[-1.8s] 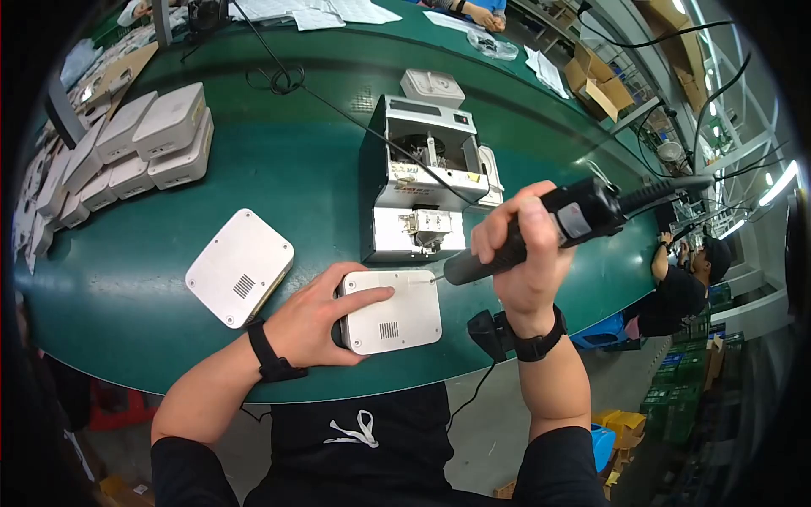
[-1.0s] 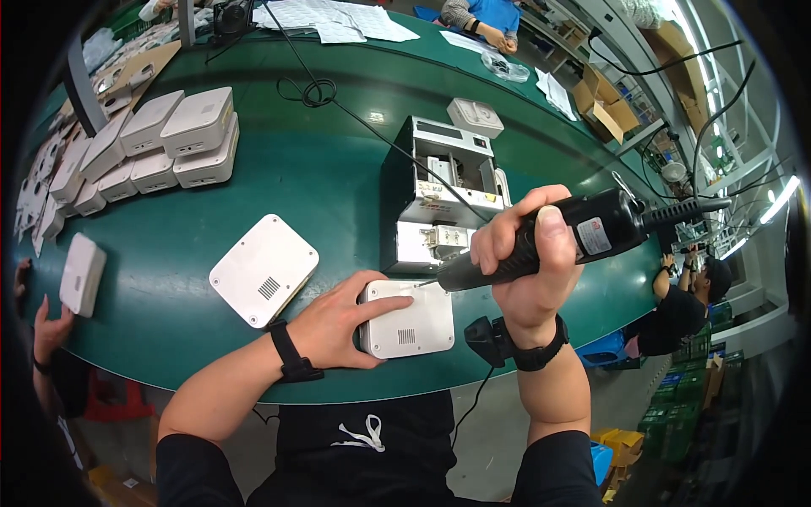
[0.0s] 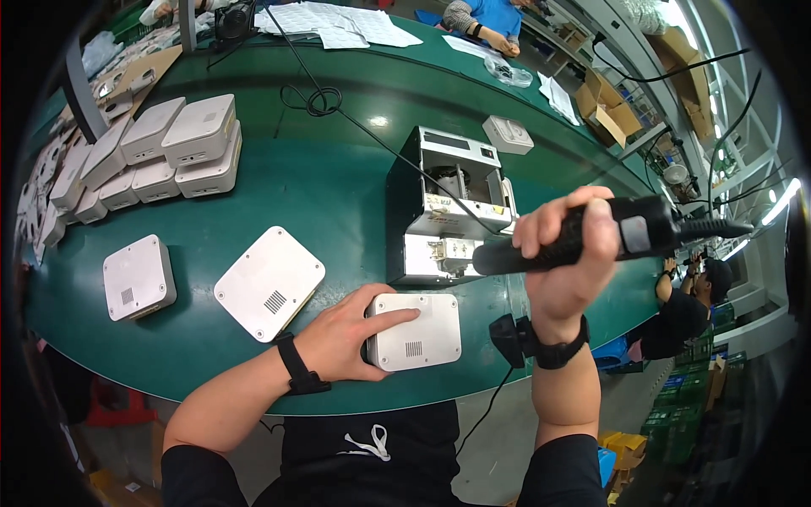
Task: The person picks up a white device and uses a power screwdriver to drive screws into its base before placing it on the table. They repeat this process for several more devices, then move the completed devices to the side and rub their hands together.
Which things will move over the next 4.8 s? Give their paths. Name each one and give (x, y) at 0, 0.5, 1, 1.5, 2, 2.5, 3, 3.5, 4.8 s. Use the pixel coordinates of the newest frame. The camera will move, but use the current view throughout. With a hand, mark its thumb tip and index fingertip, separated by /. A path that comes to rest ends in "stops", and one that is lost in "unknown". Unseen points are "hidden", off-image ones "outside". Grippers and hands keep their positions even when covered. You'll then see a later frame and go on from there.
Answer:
black power screwdriver: (583, 236) (549, 270) (498, 258) (514, 253) (565, 224) (585, 328) (567, 335) (572, 228) (572, 296)
right hand: (593, 199)/(566, 194) (584, 250)/(534, 230) (470, 255)/(461, 232) (491, 220)/(477, 216) (559, 188)/(540, 196) (606, 315)/(575, 300) (582, 329)/(556, 311) (598, 199)/(566, 188) (606, 275)/(565, 257)

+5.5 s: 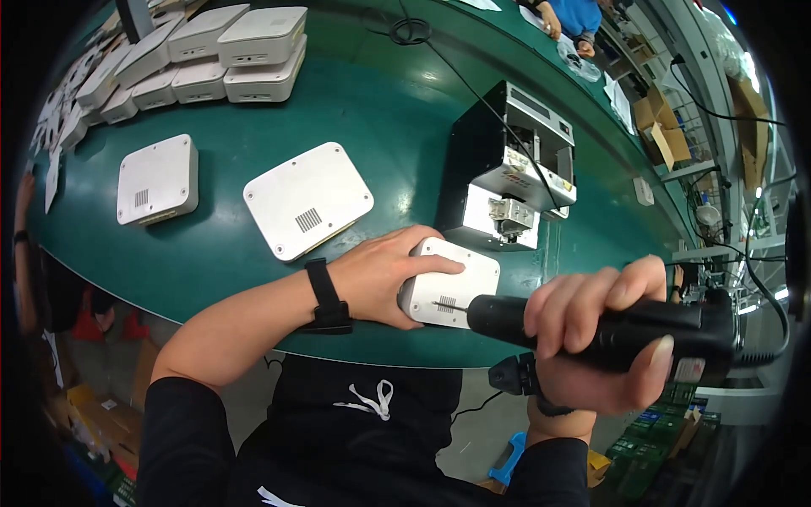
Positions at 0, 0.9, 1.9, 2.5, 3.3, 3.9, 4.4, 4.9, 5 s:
black power screwdriver: (606, 332) (598, 329) (576, 260) (629, 282) (643, 266) (621, 266) (618, 262) (636, 227) (638, 241)
white square device: (452, 284) (448, 283) (574, 87) stops
white square device: (308, 200) (308, 200) (308, 200) (397, 282) (453, 289) (453, 289) (452, 290) (456, 284) (457, 284)
left hand: (415, 319)/(461, 270) (419, 329)/(457, 272) (343, 52)/(321, 53) (371, 332)/(395, 261) (407, 322)/(466, 273) (406, 324)/(463, 276) (407, 323)/(463, 277) (416, 322)/(458, 269) (416, 323)/(458, 270)
right hand: (676, 351)/(623, 291) (666, 342)/(606, 291) (612, 251)/(595, 248) (643, 275)/(629, 256) (655, 231)/(636, 225) (624, 242)/(609, 234) (622, 239)/(607, 231) (649, 192)/(631, 184) (651, 213)/(630, 203)

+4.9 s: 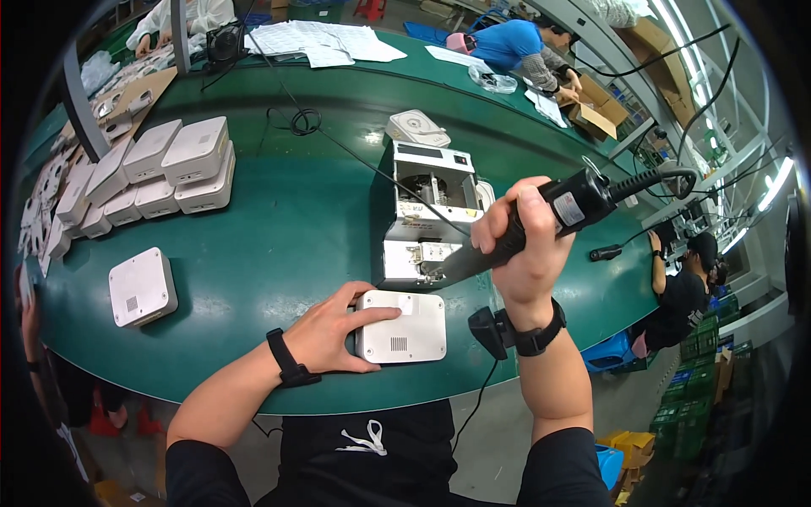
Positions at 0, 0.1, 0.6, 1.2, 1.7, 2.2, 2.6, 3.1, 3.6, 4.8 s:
black power screwdriver: (528, 227) (532, 239) (505, 246) (550, 238) (495, 270) (452, 272) (504, 263) (526, 241) (557, 233) (534, 322)
right hand: (529, 190)/(513, 189) (534, 210)/(514, 208) (503, 218)/(488, 219) (553, 204)/(537, 201) (517, 242)/(482, 229) (444, 265)/(433, 251) (506, 232)/(490, 223) (538, 202)/(515, 206) (572, 193)/(543, 192) (548, 312)/(525, 300)

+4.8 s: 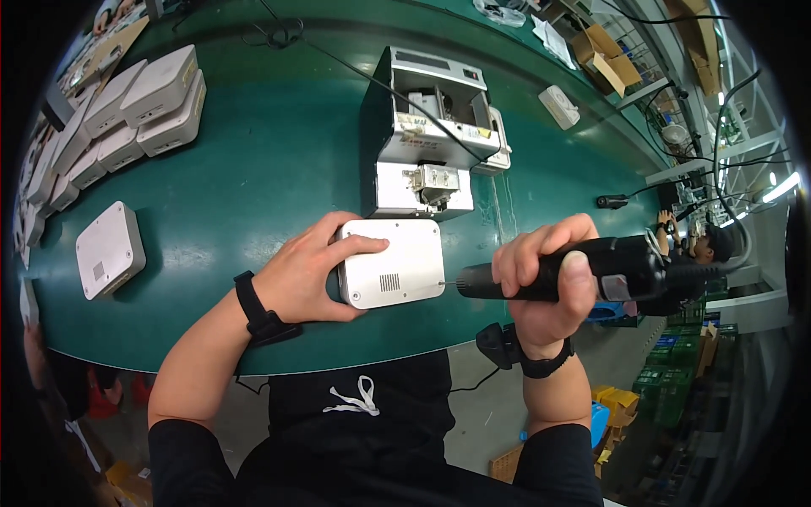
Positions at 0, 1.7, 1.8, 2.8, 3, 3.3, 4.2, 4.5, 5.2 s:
black power screwdriver: (564, 274) (527, 290) (532, 278) (447, 351) (427, 346) (430, 345) (538, 227) (521, 223) (518, 223)
white square device: (392, 262) (376, 266) (374, 266) (378, 267) (382, 266) (379, 266) (286, 246) (305, 201) (463, 44)
left hand: (355, 307)/(384, 247) (358, 308)/(383, 250) (358, 308)/(381, 250) (366, 310)/(395, 254) (365, 310)/(396, 256) (364, 312)/(395, 256) (240, 273)/(245, 267) (272, 288)/(246, 266) (172, 205)/(146, 168)
right hand: (583, 264)/(552, 245) (567, 282)/(522, 252) (585, 261)/(533, 235) (463, 423)/(464, 289) (435, 425)/(440, 294) (431, 400)/(440, 295) (578, 202)/(559, 205) (561, 197)/(541, 201) (553, 194)/(534, 200)

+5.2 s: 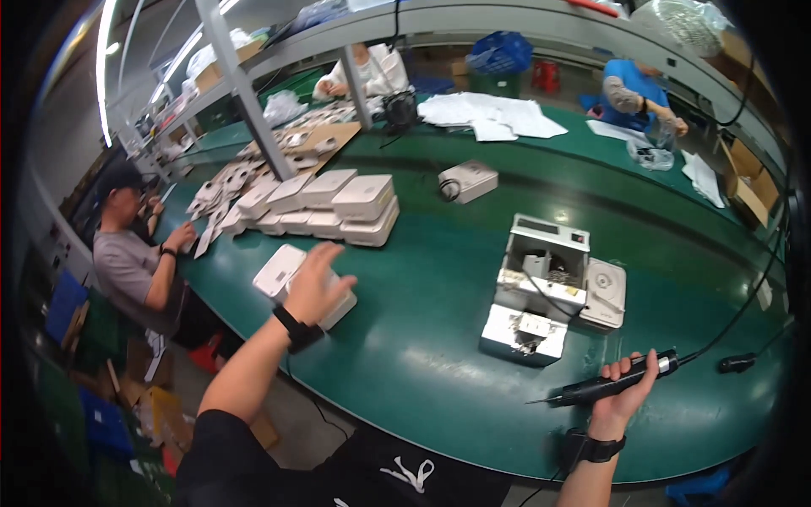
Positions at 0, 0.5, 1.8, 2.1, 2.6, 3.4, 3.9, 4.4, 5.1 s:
black power screwdriver: (615, 379) (610, 383) (613, 380) (615, 390) (628, 414) (585, 293) (590, 348) (591, 348) (599, 304)
white square device: (329, 302) (329, 302) (420, 309) (427, 312) (473, 405) (477, 385) stops
white square device: (279, 273) (288, 308) (358, 298) stops
left hand: (349, 281)/(339, 249) (292, 315)/(279, 294) (388, 356)/(402, 301) (415, 356)/(422, 298) (407, 439)/(451, 393) (442, 407)/(485, 374) stops
right hand: (655, 352)/(636, 358) (653, 351)/(634, 359) (655, 351)/(635, 358) (661, 362)/(643, 364) (641, 397)/(641, 386) (583, 247)/(580, 259) (596, 316)/(588, 315) (595, 316)/(590, 311) (608, 258)/(597, 265)

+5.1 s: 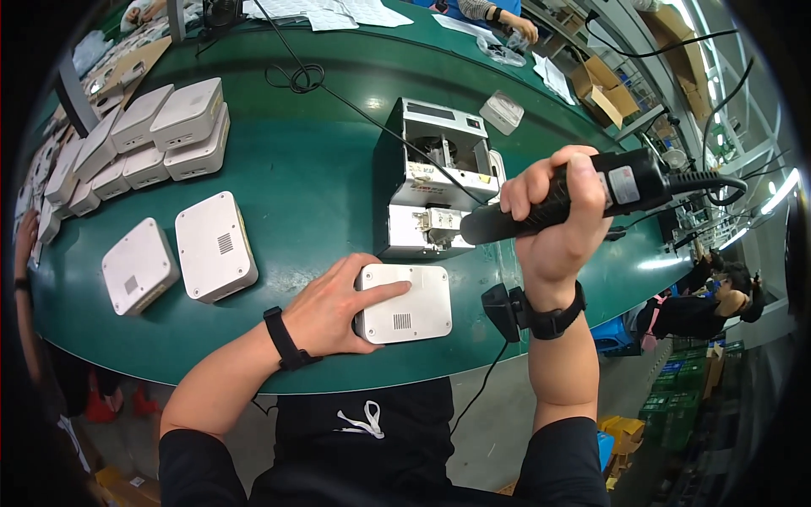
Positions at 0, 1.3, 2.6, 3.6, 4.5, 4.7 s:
black power screwdriver: (570, 198) (547, 217) (488, 220) (478, 233) (559, 217) (575, 269)
left hand: (372, 341)/(409, 289) (371, 339)/(410, 288) (373, 346)/(407, 294) (371, 344)/(400, 301) (372, 329)/(404, 272) (369, 327)/(400, 269)
right hand: (582, 156)/(559, 158) (562, 175)/(535, 179) (429, 218)/(437, 194) (397, 237)/(426, 210) (559, 177)/(541, 179) (591, 237)/(565, 230)

